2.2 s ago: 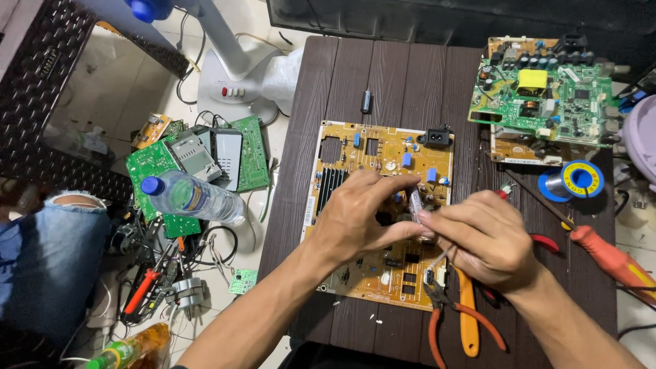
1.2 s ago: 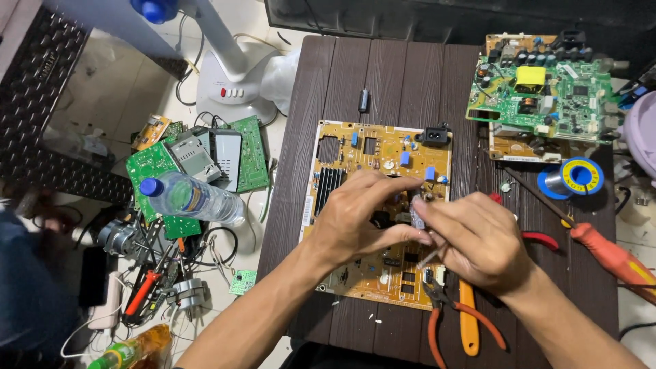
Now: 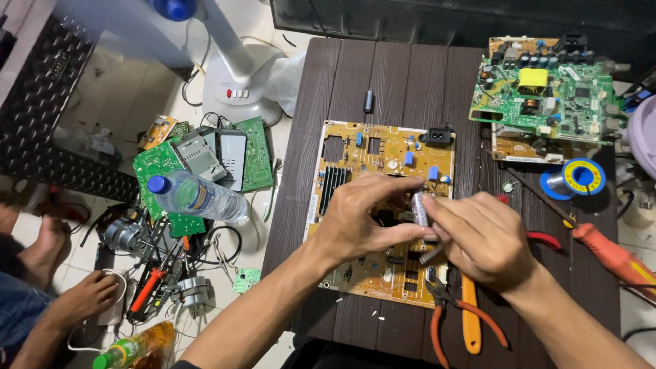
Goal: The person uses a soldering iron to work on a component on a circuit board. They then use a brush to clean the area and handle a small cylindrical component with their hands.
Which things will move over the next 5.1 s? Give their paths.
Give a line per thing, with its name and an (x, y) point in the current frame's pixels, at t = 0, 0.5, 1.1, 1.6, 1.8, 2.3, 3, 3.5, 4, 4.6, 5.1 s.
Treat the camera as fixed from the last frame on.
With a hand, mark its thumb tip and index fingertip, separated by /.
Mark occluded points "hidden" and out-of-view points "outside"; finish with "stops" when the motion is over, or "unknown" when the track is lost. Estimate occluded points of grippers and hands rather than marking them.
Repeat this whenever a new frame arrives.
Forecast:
brown cylindrical capacitor: (419, 210) (419, 209) (422, 210) (423, 211) (424, 216) (430, 217) (428, 223) (427, 226) (427, 227) (427, 221) (426, 220)
thin metal tweezers: (436, 249) (433, 247) (437, 253) (437, 254) (440, 256) (448, 261) (450, 256) (441, 258) (439, 260) (440, 265) (454, 253)
left hand: (428, 232)/(422, 182) (428, 233)/(423, 183) (425, 234)/(425, 191) (428, 243)/(427, 189) (429, 247)/(428, 189) (434, 245)/(436, 191) (432, 245)/(434, 192) (433, 248)/(434, 197) (432, 249)/(434, 197) (430, 245)/(432, 195) (430, 244)/(433, 192)
right hand: (428, 224)/(422, 205) (418, 232)/(415, 212) (418, 238)/(415, 226) (431, 234)/(416, 215) (432, 242)/(437, 231) (437, 240)/(434, 221) (434, 239)/(438, 223) (436, 235)/(439, 230) (439, 230)/(441, 233) (436, 249)/(420, 228) (430, 229)/(428, 207)

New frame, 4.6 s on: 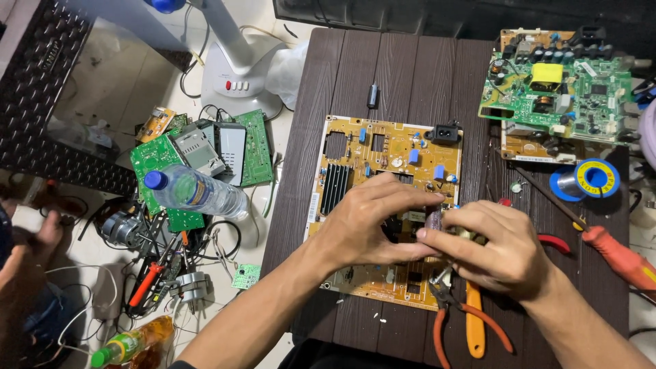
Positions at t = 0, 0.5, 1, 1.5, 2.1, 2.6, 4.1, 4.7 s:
brown cylindrical capacitor: (434, 223) (432, 223) (421, 205) (429, 206) (437, 210) (437, 191) (445, 211) (439, 215)
thin metal tweezers: (447, 270) (461, 258) (474, 246) (465, 209) (469, 214) (472, 219) hidden hidden
left hand: (437, 249)/(440, 198) (436, 248)/(441, 195) (432, 229)/(429, 175) (436, 240)/(426, 180) (436, 220)/(444, 194) (418, 203)/(419, 182) (428, 214)/(437, 196) (423, 207)/(436, 200)
right hand: (442, 253)/(426, 231) (437, 232)/(434, 209) (440, 221)/(445, 219) (442, 230)/(461, 192) (451, 219)/(440, 199) (488, 183)/(490, 168) (452, 227)/(433, 201) (448, 227)/(434, 204)

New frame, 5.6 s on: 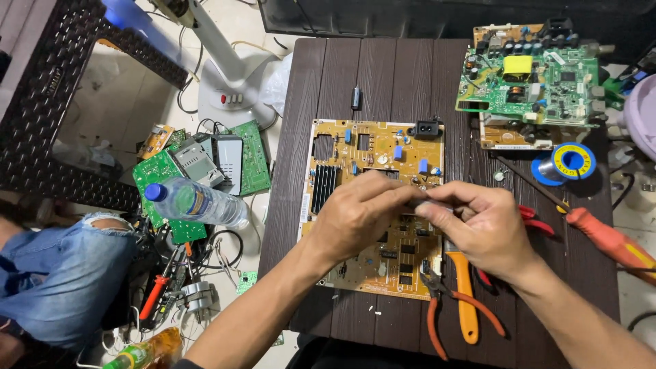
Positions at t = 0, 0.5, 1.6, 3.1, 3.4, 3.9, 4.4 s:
brown cylindrical capacitor: (418, 202) (426, 199) (420, 201) (423, 210) (419, 209) (422, 204) (426, 187)
left hand: (403, 193)/(421, 192) (418, 213)/(426, 192) (415, 210)/(418, 199) (422, 217)/(420, 210) (419, 214)/(421, 207) (418, 218)/(423, 203) (395, 185)/(390, 190)
right hand: (427, 209)/(420, 200) (437, 214)/(425, 194) (433, 216)/(423, 200) (443, 217)/(428, 206) (435, 217)/(429, 204) (427, 211)/(430, 201) (439, 192)/(433, 178)

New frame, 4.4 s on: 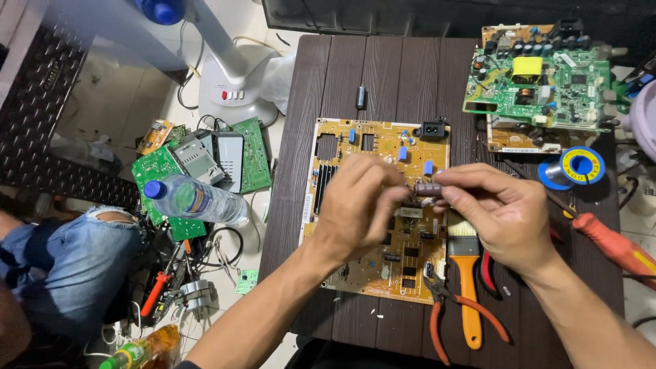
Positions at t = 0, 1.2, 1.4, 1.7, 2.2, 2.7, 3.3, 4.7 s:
brown cylindrical capacitor: (433, 190) (430, 198) (425, 208) (419, 206) (417, 206) (418, 198) (419, 200) (436, 194)
left hand: (401, 188)/(396, 192) (419, 206)/(394, 180) (423, 217)/(421, 197) (429, 219)/(423, 200) (423, 214)/(418, 199) (427, 206)/(418, 188) (432, 209)/(425, 190) (458, 211)/(460, 184)
right hand: (445, 195)/(439, 181) (437, 214)/(453, 202) (438, 221)/(445, 203) (439, 219)/(423, 206) (429, 215)/(417, 201) (428, 209)/(420, 194) (436, 207)/(430, 201) (448, 194)/(457, 188)

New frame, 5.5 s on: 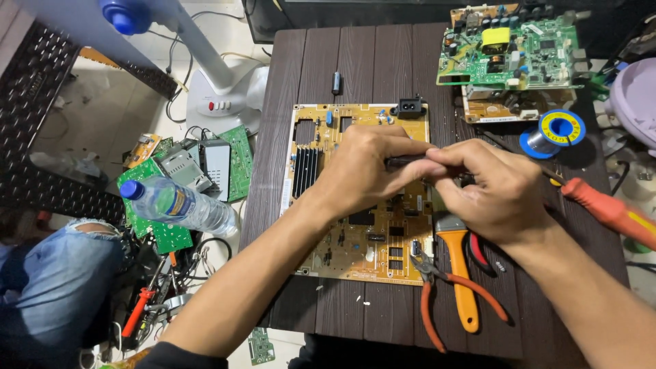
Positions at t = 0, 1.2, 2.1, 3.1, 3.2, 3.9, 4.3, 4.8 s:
brown cylindrical capacitor: (412, 160) (432, 156) (425, 158) (431, 144) (426, 144) (416, 153) (417, 157) (409, 157)
left hand: (439, 172)/(437, 153) (423, 161)/(447, 136) (430, 163)/(439, 150) (412, 132)/(430, 118) (432, 173)/(442, 122) (430, 170)/(419, 147) (433, 172)/(418, 150) (419, 176)/(409, 153)
right hand: (439, 164)/(437, 154) (430, 161)/(448, 143) (429, 165)/(436, 155) (434, 152)/(455, 129) (433, 151)/(452, 129) (433, 162)/(439, 139) (432, 165)/(438, 143) (422, 157)/(432, 140)

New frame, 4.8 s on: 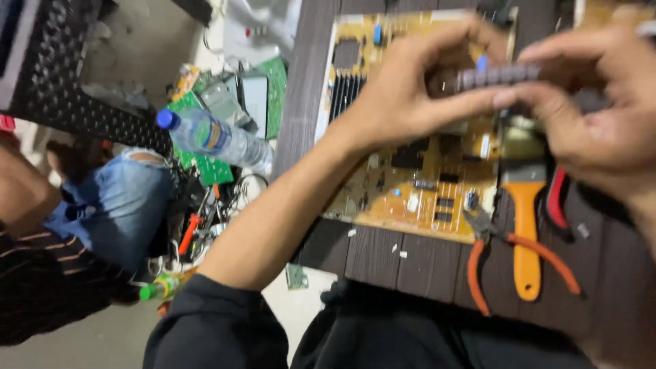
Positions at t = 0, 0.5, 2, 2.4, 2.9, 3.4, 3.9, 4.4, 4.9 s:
brown cylindrical capacitor: (498, 76) (503, 67) (509, 54) (523, 51) (550, 36) (560, 61) (574, 55) (539, 65) (482, 35)
left hand: (514, 102)/(505, 66) (526, 88)/(472, 65) (511, 72)/(516, 41) (493, 41)/(524, 21) (507, 28)/(505, 18) (523, 34)/(512, 40) (546, 87)/(570, 6) (545, 94)/(554, 42) outside/(511, 16)
right hand: (515, 79)/(536, 53) (516, 72)/(537, 44) (511, 73)/(530, 49) (517, 68)/(535, 42) (556, 52)/(577, 18) (534, 72)/(566, 35) (563, 81)/(579, 41) (553, 95)/(537, 112) (557, 52)/(579, 24)

